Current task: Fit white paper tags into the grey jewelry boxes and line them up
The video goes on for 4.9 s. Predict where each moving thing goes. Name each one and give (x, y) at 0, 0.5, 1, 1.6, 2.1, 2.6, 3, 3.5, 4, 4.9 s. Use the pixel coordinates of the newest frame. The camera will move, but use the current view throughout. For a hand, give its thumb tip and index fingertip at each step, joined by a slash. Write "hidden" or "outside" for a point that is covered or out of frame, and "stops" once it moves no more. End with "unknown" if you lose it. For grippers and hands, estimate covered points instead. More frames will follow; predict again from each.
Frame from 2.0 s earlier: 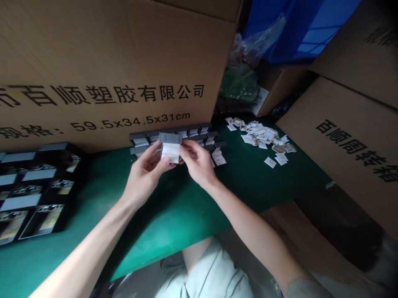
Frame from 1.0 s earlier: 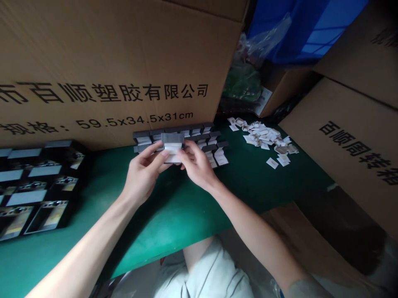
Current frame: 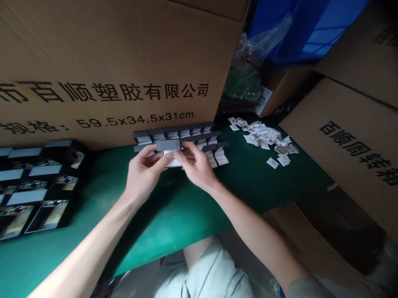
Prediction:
grey hinged jewelry box: (170, 152) (169, 152) (167, 153) (165, 157) (164, 157) (162, 159) (163, 159) (167, 161) (168, 163) (165, 160)
white paper tag: (272, 163) (272, 163) (272, 163) (272, 163) (272, 163) (272, 163) (272, 163) (272, 163) (215, 184) (178, 136)
left hand: (174, 154)/(168, 148) (173, 154)/(167, 149) (167, 151)/(165, 151) (166, 152)/(165, 152) (166, 151)/(165, 152) (165, 152)/(165, 154) (168, 152)/(165, 154) (172, 154)/(169, 153) (173, 156)/(170, 155) (157, 150)/(160, 155)
right hand: (175, 153)/(175, 149) (174, 154)/(174, 147) (173, 157)/(174, 152) (170, 161)/(172, 157) (169, 163)/(172, 158) (168, 163)/(169, 155) (193, 155)/(187, 152) (260, 166)/(264, 162) (222, 181)/(219, 173) (189, 138)/(181, 135)

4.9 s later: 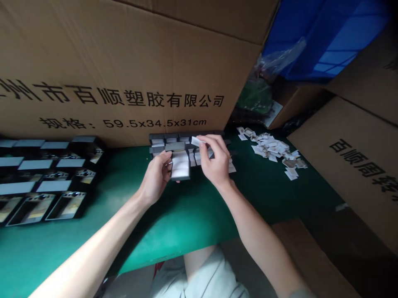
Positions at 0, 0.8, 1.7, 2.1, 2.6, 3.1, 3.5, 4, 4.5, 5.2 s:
grey hinged jewelry box: (178, 162) (180, 159) (180, 158) (180, 160) (181, 159) (182, 162) (182, 162) (182, 164) (182, 169) (186, 171)
white paper tag: (197, 142) (200, 144) (197, 143) (181, 153) (180, 155) (184, 156) (186, 155) (186, 155) (187, 160) hidden
left hand: (172, 152)/(174, 157) (172, 151)/(175, 155) (179, 158)/(174, 153) (181, 158)/(179, 153) (181, 159)/(179, 151) (182, 154)/(180, 152) (179, 152)/(179, 157) (179, 151)/(179, 163) (178, 154)/(178, 167) (172, 148)/(181, 161)
right hand: (204, 143)/(196, 140) (201, 147)/(197, 144) (201, 144)/(197, 141) (187, 156)/(178, 153) (187, 156)/(179, 155) (187, 154)/(182, 153) (187, 152)/(190, 146) (189, 152)/(181, 145) (181, 156)/(180, 147) (184, 156)/(184, 155)

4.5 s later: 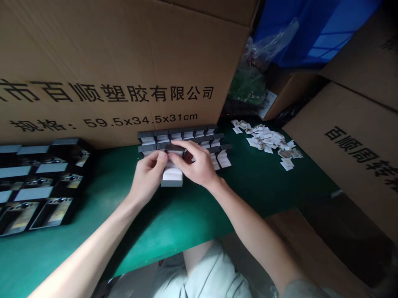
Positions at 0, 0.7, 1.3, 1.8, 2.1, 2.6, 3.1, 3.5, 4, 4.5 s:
grey hinged jewelry box: (173, 167) (177, 170) (182, 167) (179, 164) (177, 162) (174, 159) (169, 159) (184, 169) (195, 169) (198, 163)
left hand: (167, 152)/(169, 166) (160, 146)/(172, 160) (169, 152)/(179, 159) (173, 156)/(174, 152) (173, 159)/(172, 151) (170, 157)/(167, 149) (160, 150)/(160, 146) (183, 164)/(180, 156) (185, 166)/(186, 159) (186, 173)/(190, 171)
right hand: (171, 155)/(169, 145) (174, 154)/(174, 153) (183, 152)/(183, 154) (179, 149)/(177, 149) (176, 150)/(173, 141) (182, 149)/(177, 136) (167, 171)/(166, 165) (196, 182)/(184, 185) (206, 182)/(193, 185) (209, 177)/(198, 179)

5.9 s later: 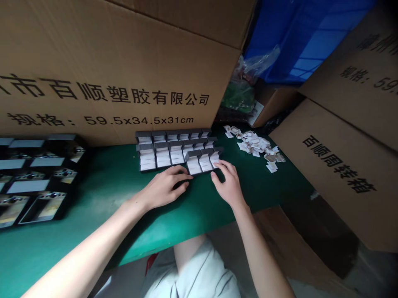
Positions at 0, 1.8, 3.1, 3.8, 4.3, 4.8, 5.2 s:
grey hinged jewelry box: (42, 204) (42, 204) (165, 202) (163, 199) (166, 201) (155, 153) (148, 149)
white paper tag: hidden hidden hidden hidden (239, 149) (230, 118) (163, 152)
left hand: (187, 183)/(192, 179) (140, 290)/(163, 283) (171, 219)/(180, 212) (161, 204)/(145, 183) (159, 201)/(151, 186) (158, 146)/(157, 145) (153, 139)/(153, 140)
right hand: (214, 173)/(213, 165) (228, 171)/(226, 164) (227, 169)/(225, 163) (234, 149)/(234, 148) (239, 149)/(235, 145) (235, 118)/(231, 111) (166, 148)/(165, 138)

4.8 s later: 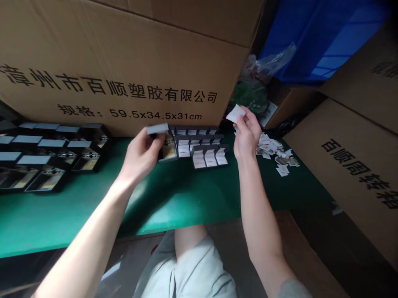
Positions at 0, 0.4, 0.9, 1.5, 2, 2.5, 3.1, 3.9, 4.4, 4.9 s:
grey hinged jewelry box: (163, 143) (158, 139) (159, 143) (154, 141) (158, 143) (160, 141) (163, 138) (157, 134) (160, 137) (164, 136)
white paper tag: (236, 114) (168, 141) (171, 145) (171, 143) (176, 135) (164, 143) (169, 141) (177, 139) (180, 138) (182, 138)
left hand: (164, 136)/(165, 136) (162, 129)/(162, 132) (163, 137)/(165, 139) (155, 132)/(158, 135) (160, 134)/(163, 137) unknown
right hand: (240, 114)/(238, 107) (170, 137)/(172, 129) (172, 141)/(177, 133) (172, 142)/(175, 138) (176, 140)/(178, 138) (174, 148)/(164, 147) (174, 143)/(178, 132) (176, 144)/(179, 140) stops

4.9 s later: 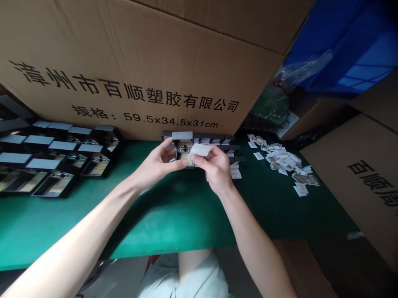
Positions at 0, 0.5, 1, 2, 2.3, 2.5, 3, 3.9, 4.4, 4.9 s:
grey hinged jewelry box: (183, 149) (188, 150) (187, 150) (183, 151) (184, 150) (183, 153) (183, 153) (186, 156) (191, 162) (193, 166)
white paper tag: (200, 151) (194, 152) (186, 154) (181, 155) (183, 153) (182, 155) (181, 156) (184, 156) (188, 161) (188, 163)
left hand: (189, 163)/(187, 141) (193, 162)/(189, 137) (189, 158)/(187, 135) (185, 158)/(185, 135) (187, 156)/(187, 136) (187, 158)/(186, 137) (184, 158)/(186, 139) (185, 162)/(189, 142) (186, 165)/(196, 146) (185, 167)/(196, 146)
right hand: (192, 157)/(198, 153) (189, 156)/(192, 155) (189, 156)/(186, 157) (191, 157)/(185, 157) (192, 156)/(187, 156) (190, 156)/(186, 158) (190, 158)/(187, 160) (192, 157)/(195, 164) (185, 159)/(193, 145) (193, 158)/(192, 152)

